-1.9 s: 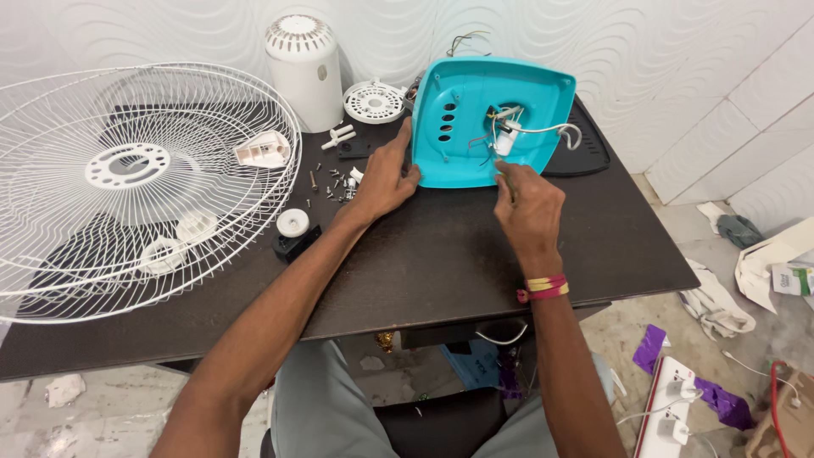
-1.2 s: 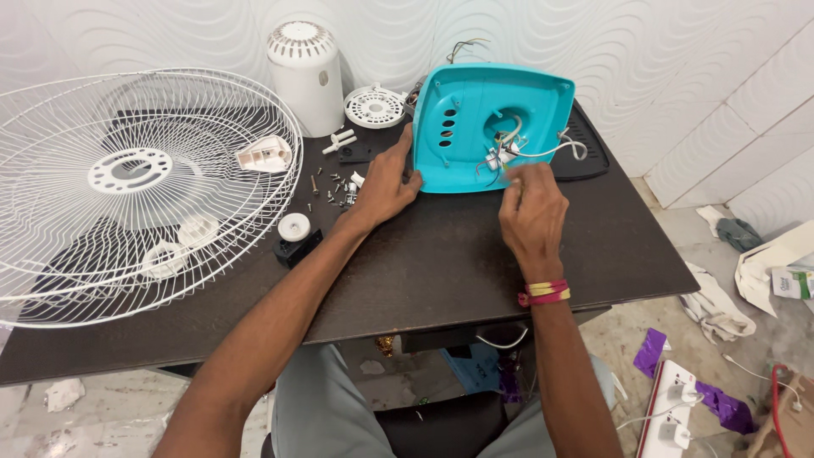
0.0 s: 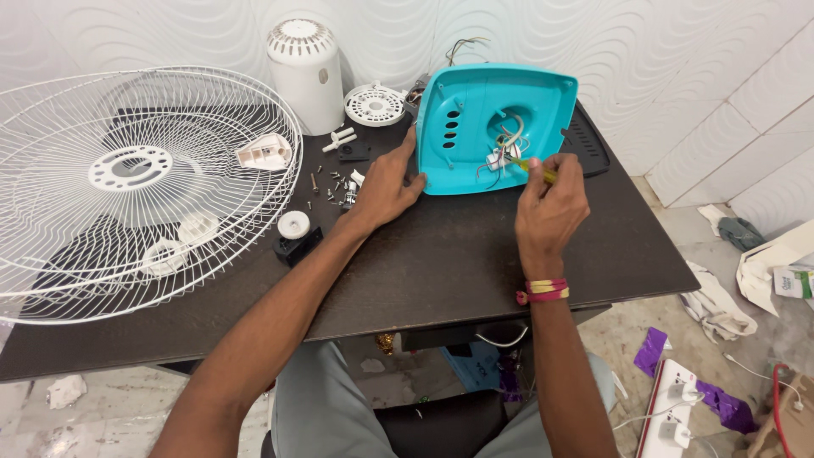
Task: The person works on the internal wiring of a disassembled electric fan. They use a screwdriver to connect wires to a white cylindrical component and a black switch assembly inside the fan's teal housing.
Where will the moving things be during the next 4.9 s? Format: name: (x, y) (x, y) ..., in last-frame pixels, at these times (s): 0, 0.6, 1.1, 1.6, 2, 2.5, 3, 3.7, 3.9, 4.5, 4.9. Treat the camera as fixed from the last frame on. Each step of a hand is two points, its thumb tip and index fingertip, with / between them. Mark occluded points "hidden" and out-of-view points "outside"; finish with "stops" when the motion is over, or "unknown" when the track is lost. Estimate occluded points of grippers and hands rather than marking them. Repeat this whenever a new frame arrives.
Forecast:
yellow-handled screwdriver: (530, 168) (537, 168) (536, 170) (537, 171) (538, 175) (535, 171) (540, 171) (518, 197) (498, 203) stops
right hand: (534, 156)/(547, 165) (521, 171)/(545, 164) (535, 171)/(543, 166) (530, 167)/(537, 167) (529, 174)/(540, 163) (532, 178)/(542, 168) (535, 170)/(556, 158) (526, 178)/(532, 171) (516, 195)/(520, 186) (506, 174)/(512, 163) (500, 154)/(511, 158)

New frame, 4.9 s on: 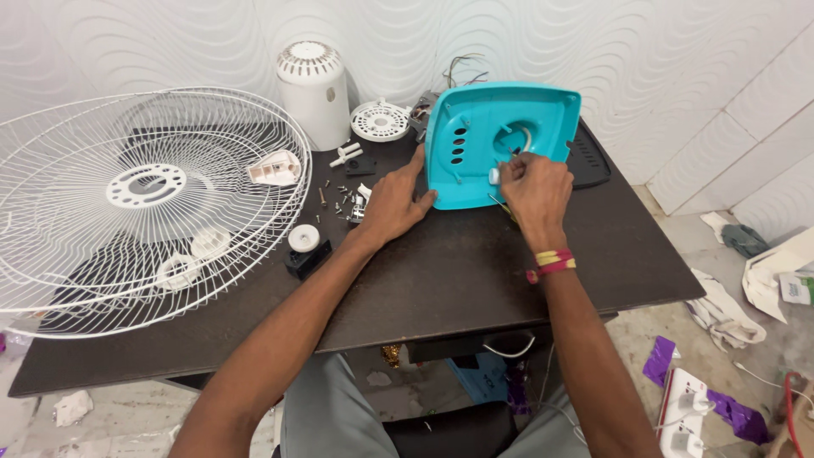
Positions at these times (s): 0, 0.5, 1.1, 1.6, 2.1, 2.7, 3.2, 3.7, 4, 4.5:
white cylindrical capacitor with wires: (499, 176) (498, 175) (497, 175) (498, 176) (501, 186) (500, 190) (511, 188) stops
left hand: (434, 196)/(424, 138) (436, 195)/(425, 137) (437, 196)/(426, 138) (438, 196)/(428, 139) (436, 196)/(425, 140) (436, 196)/(426, 138) (439, 192)/(428, 145) (432, 187)/(423, 164) (428, 186)/(421, 152) (428, 184)/(428, 166)
right hand: (504, 164)/(514, 168) (507, 168)/(517, 172) (507, 166)/(513, 170) (508, 166)/(511, 167) (510, 178)/(513, 167) (511, 181)/(512, 172) (440, 237)/(442, 229) (493, 179)/(492, 174) (551, 178)/(548, 161) (514, 191)/(511, 168)

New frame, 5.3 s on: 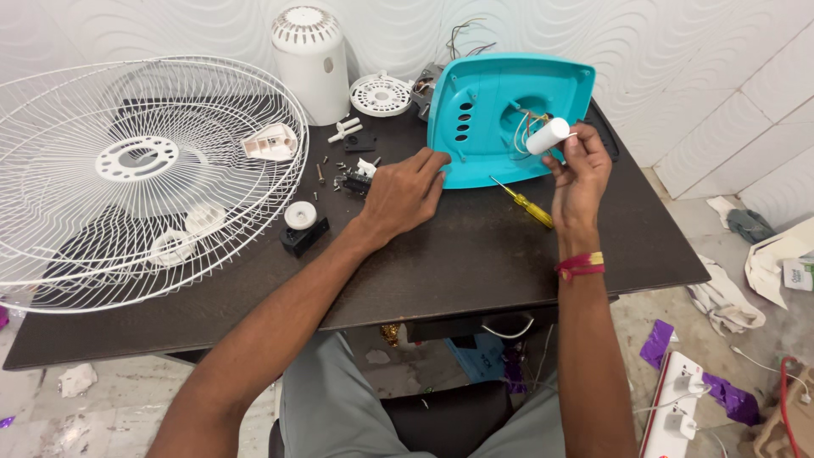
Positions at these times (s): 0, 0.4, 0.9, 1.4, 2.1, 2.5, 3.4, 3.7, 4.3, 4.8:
white cylindrical capacitor with wires: (547, 136) (479, 189) (471, 185) (461, 166) (547, 138) (532, 117) (521, 128) (517, 130) (527, 122) (524, 121)
left hand: (441, 175)/(445, 162) (467, 202)/(463, 163) (458, 187)/(460, 167) (446, 175)/(446, 156) (457, 187)/(461, 166) (434, 167)/(436, 155) (431, 209)/(424, 204) (429, 197)/(433, 195) (434, 193)/(448, 186) (446, 181)/(458, 172)
right hand: (572, 133)/(568, 130) (479, 176)/(481, 166) (496, 156)/(500, 155) (471, 187)/(492, 156) (551, 142)/(560, 113) (542, 113)/(541, 102) (527, 123)/(531, 113) (530, 120)/(526, 116) (550, 113)/(535, 115) (543, 113)/(542, 122)

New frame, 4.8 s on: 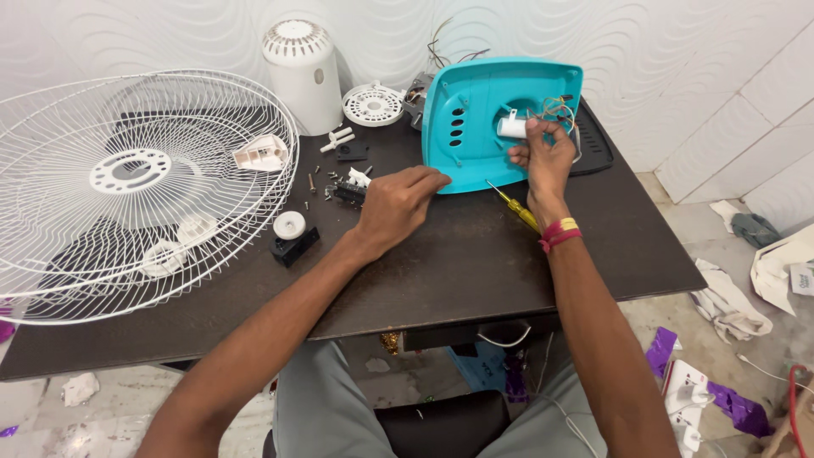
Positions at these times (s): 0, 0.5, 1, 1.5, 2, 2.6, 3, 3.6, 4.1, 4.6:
teal fan base housing: (500, 125) (500, 125) (500, 125) (500, 125) (500, 128) (504, 144) (501, 150) stops
white cylindrical capacitor with wires: (514, 127) (517, 123) (519, 126) (519, 129) (503, 131) (504, 150) (507, 160) (498, 153) (497, 153) (499, 163)
left hand: (433, 189)/(445, 180) (489, 157)/(494, 149) (499, 130)/(503, 110) (500, 144)/(508, 139) (495, 149)/(503, 144) (495, 162)/(503, 156) (493, 173)/(505, 166) (491, 171)/(500, 164) (480, 170)/(502, 164) (488, 177)/(490, 161)
right hand: (531, 119)/(532, 129) (531, 126)/(533, 121) (530, 128)/(534, 121) (531, 133)/(533, 122) (514, 131)/(512, 119) (519, 157)/(512, 147) (515, 176)/(528, 152) (497, 168)/(505, 156) (496, 175)/(501, 162) (499, 183)/(501, 173)

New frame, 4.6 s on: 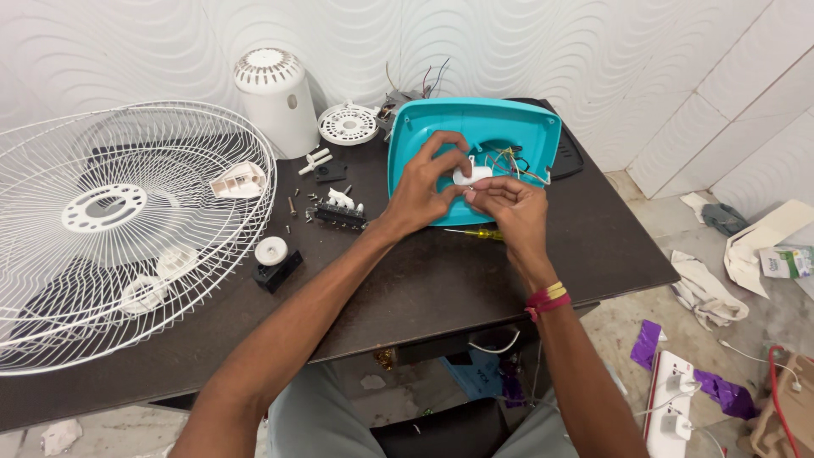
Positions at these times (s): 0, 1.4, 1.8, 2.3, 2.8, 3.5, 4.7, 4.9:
left hand: (462, 190)/(463, 174) (455, 175)/(457, 167) (453, 173)/(455, 166) (450, 172)/(453, 164) (447, 171)/(450, 164) (452, 169)/(450, 155) (427, 149)/(411, 140) (436, 155)/(394, 115)
right hand: (474, 195)/(476, 185) (480, 159)/(478, 153) (478, 157)/(477, 151) (473, 156)/(475, 148) (469, 150)/(473, 142) (469, 148)/(466, 138) (466, 156)/(466, 146) (468, 157)/(467, 147)

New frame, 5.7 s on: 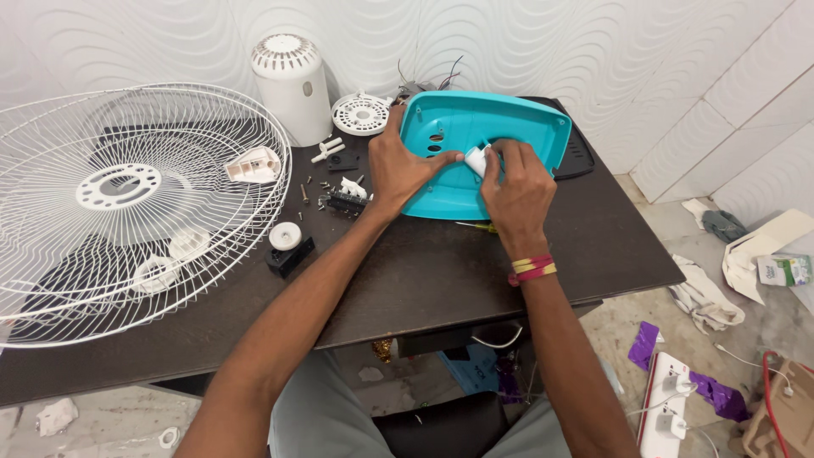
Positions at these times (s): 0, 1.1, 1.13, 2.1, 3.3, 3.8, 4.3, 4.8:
left hand: (464, 156)/(413, 109) (464, 152)/(420, 118) (464, 152)/(420, 119) (468, 158)/(418, 116) (467, 154)/(419, 120) stops

